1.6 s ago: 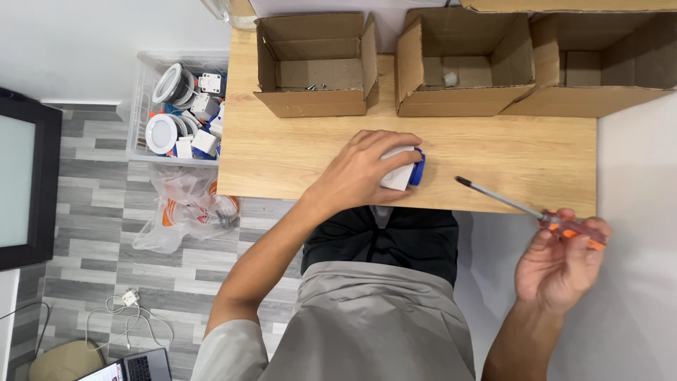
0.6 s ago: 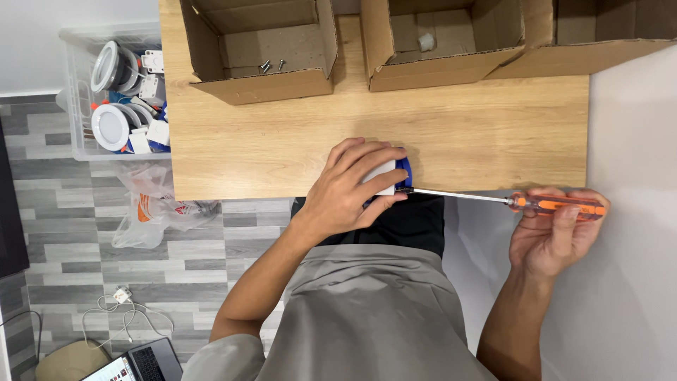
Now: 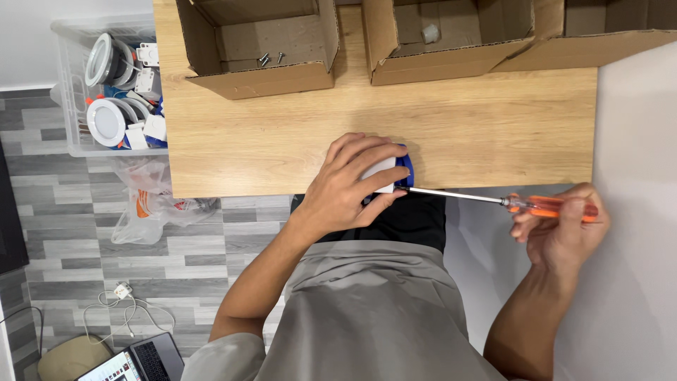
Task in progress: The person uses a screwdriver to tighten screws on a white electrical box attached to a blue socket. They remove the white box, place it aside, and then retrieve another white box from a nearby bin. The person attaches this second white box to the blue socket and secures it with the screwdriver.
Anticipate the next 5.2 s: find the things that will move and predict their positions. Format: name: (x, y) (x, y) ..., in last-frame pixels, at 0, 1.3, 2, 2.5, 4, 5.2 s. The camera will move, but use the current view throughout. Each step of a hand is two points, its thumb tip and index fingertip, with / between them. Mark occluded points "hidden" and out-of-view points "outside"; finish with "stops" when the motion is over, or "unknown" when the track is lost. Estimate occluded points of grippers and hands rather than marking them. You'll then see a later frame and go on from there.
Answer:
left hand: (405, 191)/(405, 174) (394, 190)/(399, 178) (394, 190)/(399, 177) (392, 187)/(399, 177) (393, 189)/(399, 178) (386, 187)/(397, 177)
right hand: (574, 196)/(559, 212) (554, 191)/(536, 190) (540, 219)/(553, 169) (548, 209)/(559, 197) (550, 198)/(552, 190) (547, 210)/(575, 181)

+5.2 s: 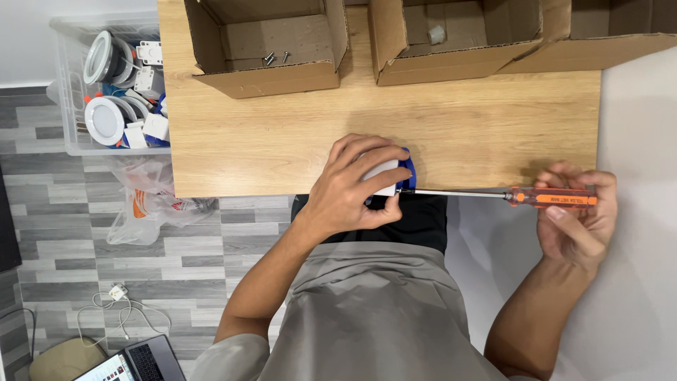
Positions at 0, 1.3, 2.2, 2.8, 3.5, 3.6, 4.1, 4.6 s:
orange-handled screwdriver: (504, 195) (512, 201) (503, 143) (476, 142) stops
white electrical box: (381, 176) (382, 175) (382, 165) (377, 168) (384, 160) (377, 158) (347, 146) (316, 134)
small silver screw: (399, 192) (397, 189) (348, 104) (304, 28) stops
left hand: (394, 187)/(406, 176) (400, 185)/(401, 189) (404, 174)/(402, 176) (295, 47)/(292, 43) (387, 149)/(396, 128) (373, 147)/(388, 127) (372, 135)/(375, 125) (409, 153)/(404, 146)
right hand: (552, 210)/(579, 182) (564, 215)/(582, 207) (546, 165)/(567, 162) (508, 164)/(526, 163) (392, 182)/(399, 131) (392, 182)/(403, 133) (391, 184)/(408, 138) (391, 191)/(420, 146)

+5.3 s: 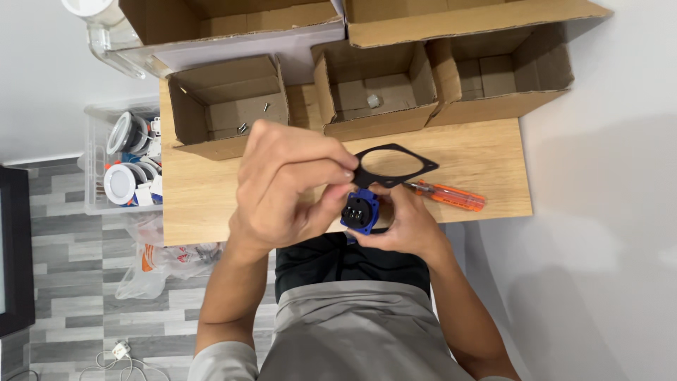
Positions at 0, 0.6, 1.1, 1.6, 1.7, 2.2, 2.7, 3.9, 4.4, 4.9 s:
orange-handled screwdriver: (413, 187) (413, 187) (413, 187) (413, 187) (413, 187) (413, 187) (417, 192) (412, 233) (408, 239) (413, 239)
blue socket with flip lid: (360, 211) (363, 212) (362, 214) (366, 212) (366, 209) (339, 193) (331, 198) (327, 204) (324, 208) (323, 209)
black rubber gasket: (391, 165) (482, 73) (470, 80) stops
left hand: (354, 185)/(351, 174) (473, 72)/(461, 77) (490, 77)/(469, 88) (361, 192)/(352, 165) (357, 221)/(342, 178) (359, 208)/(350, 168) (362, 211)/(336, 181) (351, 217)/(346, 192) (347, 218)/(346, 198) (348, 220)/(345, 198)
right hand: (353, 233)/(373, 192) (351, 237)/(370, 197) (350, 238)/(369, 199) (345, 235)/(374, 191) (347, 234)/(381, 189) (366, 211)/(389, 184) (422, 203)/(422, 191) (433, 246)/(417, 235) (428, 259)/(413, 242) (431, 253)/(418, 240)

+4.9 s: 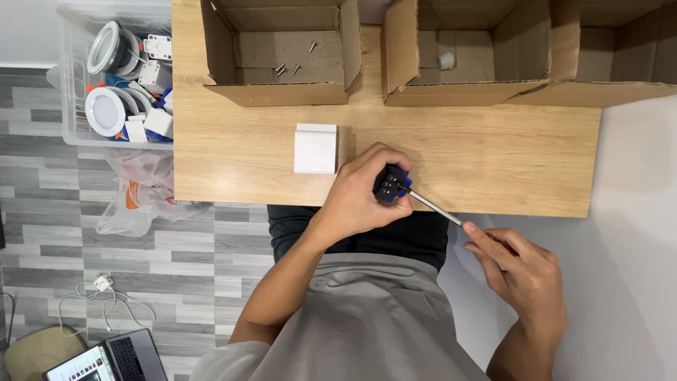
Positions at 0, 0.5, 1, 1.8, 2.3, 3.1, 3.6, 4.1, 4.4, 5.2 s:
orange-handled screwdriver: (459, 222) (452, 224) (452, 224) (447, 228) (443, 232) (482, 189) (455, 165) (444, 167) stops
blue socket with flip lid: (391, 184) (392, 184) (390, 184) (388, 182) (388, 186) (393, 173) (407, 169) (394, 161) (392, 163) (395, 167)
left hand: (401, 195)/(406, 172) (399, 199)/(405, 171) (398, 198)/(403, 175) (401, 196)/(400, 172) (399, 200)/(400, 179) (404, 194)/(412, 149) (411, 155)/(430, 148) (374, 126)/(425, 130) (369, 125)/(418, 140) (382, 133)/(425, 155)
right hand: (473, 239)/(470, 226) (468, 245)/(459, 227) (467, 240)/(460, 227) (459, 249)/(455, 231) (459, 252)/(451, 233) (492, 198)/(485, 189) (464, 176)/(455, 167) (433, 182)/(439, 150) (390, 186)/(409, 141) (425, 128)/(430, 164)

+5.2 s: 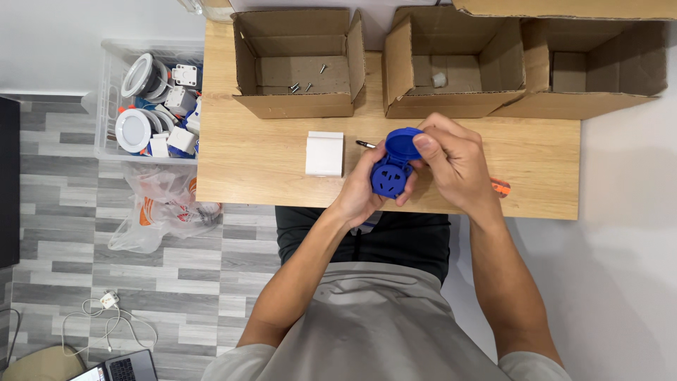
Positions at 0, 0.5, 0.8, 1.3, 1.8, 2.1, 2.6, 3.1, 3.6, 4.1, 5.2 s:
left hand: (381, 143)/(420, 163) (374, 135)/(424, 155) (377, 135)/(423, 157) (375, 133)/(422, 158) (377, 138)/(422, 144) (375, 137)/(419, 153) (375, 135)/(405, 154) (378, 139)/(407, 155) (381, 144)/(412, 150) (385, 147)/(410, 157) (406, 166)/(408, 135)
right hand: (417, 134)/(422, 167) (419, 134)/(418, 166) (415, 139)/(414, 167) (414, 140)/(412, 162) (414, 147)/(404, 160) (409, 158)/(400, 154) (387, 200)/(398, 150) (385, 193)/(399, 149) (408, 166)/(403, 153) (428, 142)/(421, 162) (428, 178)/(434, 153)

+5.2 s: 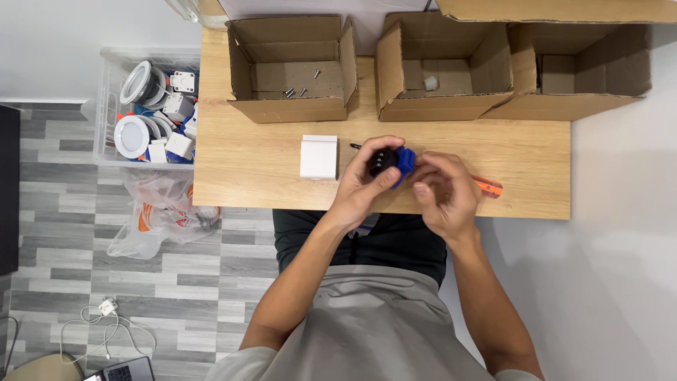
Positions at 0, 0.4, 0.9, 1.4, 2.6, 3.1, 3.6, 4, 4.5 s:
white electrical box: (318, 157) (318, 157) (318, 157) (318, 157) (318, 157) (318, 157) (318, 157) (320, 157) (357, 176)
blue socket with flip lid: (390, 164) (394, 164) (409, 167) (406, 171) (398, 181) hidden hidden hidden hidden
left hand: (397, 168)/(400, 138) (413, 188)/(394, 133) (424, 192)/(408, 142) (416, 186)/(410, 152) (411, 198)/(417, 165) unknown
right hand: (419, 180)/(425, 155) (415, 174)/(419, 153) (426, 173)/(433, 165) (426, 182)/(431, 163) (406, 187)/(419, 184) (403, 193)/(409, 186) (397, 195)/(400, 192) (386, 198)/(384, 194) (388, 201)/(392, 139)

